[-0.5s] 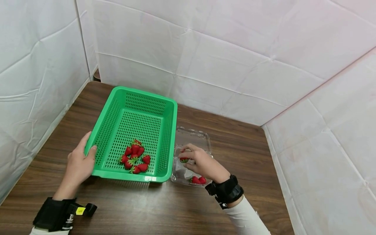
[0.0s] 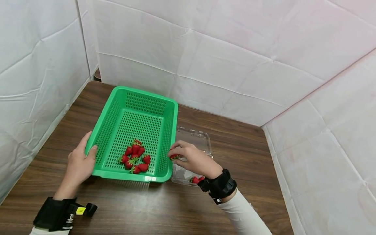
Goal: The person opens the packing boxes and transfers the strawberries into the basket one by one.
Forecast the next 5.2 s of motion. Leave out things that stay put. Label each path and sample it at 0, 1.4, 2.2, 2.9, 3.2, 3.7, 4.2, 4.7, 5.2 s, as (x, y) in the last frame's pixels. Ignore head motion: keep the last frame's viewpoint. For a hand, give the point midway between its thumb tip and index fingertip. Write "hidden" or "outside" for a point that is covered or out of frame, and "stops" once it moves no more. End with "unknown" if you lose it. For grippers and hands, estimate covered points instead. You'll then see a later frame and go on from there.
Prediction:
red strawberry: (175, 157) (147, 150) (140, 158) stops
right hand: (173, 160) (149, 153) (147, 156) (144, 156) (145, 156) (149, 149) (164, 148) (183, 151) (195, 164)

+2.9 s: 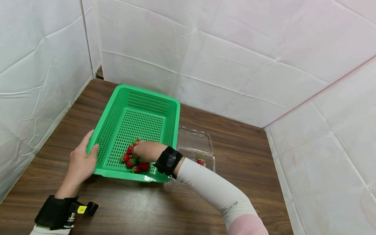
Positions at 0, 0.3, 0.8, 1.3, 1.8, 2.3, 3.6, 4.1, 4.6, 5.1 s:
red strawberry: (196, 180) (196, 180) (196, 180) (196, 180) (196, 180) (196, 180) (195, 178) (195, 171) (192, 161) (186, 154)
right hand: (145, 155) (147, 156) (150, 149) (166, 147) (185, 151) (197, 165) (196, 179) (194, 171) (191, 160) (186, 153)

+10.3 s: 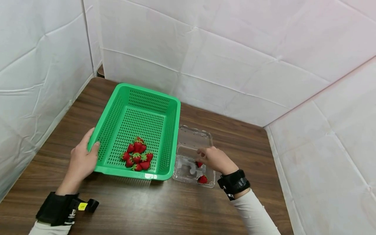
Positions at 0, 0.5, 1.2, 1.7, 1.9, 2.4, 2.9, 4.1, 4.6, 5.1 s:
red strawberry: (199, 163) (200, 160) (196, 162) (193, 166) (191, 165) (189, 158) (178, 152) (155, 144) (143, 141) (135, 146)
right hand: (198, 156) (198, 158) (198, 163) (196, 168) (196, 168) (191, 160) (182, 154) (157, 146) (145, 143) (141, 148)

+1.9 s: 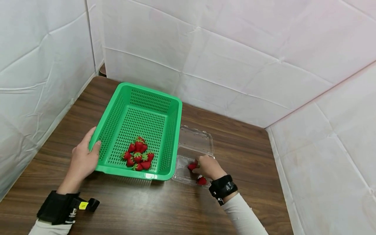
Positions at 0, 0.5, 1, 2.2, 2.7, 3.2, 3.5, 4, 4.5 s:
red strawberry: (192, 166) (190, 158) (179, 152) (157, 144) (144, 141) (136, 145) (133, 149) stops
right hand: (196, 168) (192, 161) (183, 154) (158, 146) (146, 143) (142, 147) (139, 149) (139, 150) (143, 142)

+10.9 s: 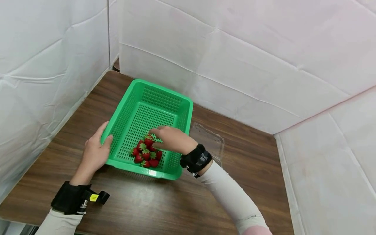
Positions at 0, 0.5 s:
right hand: (154, 140) (165, 145)

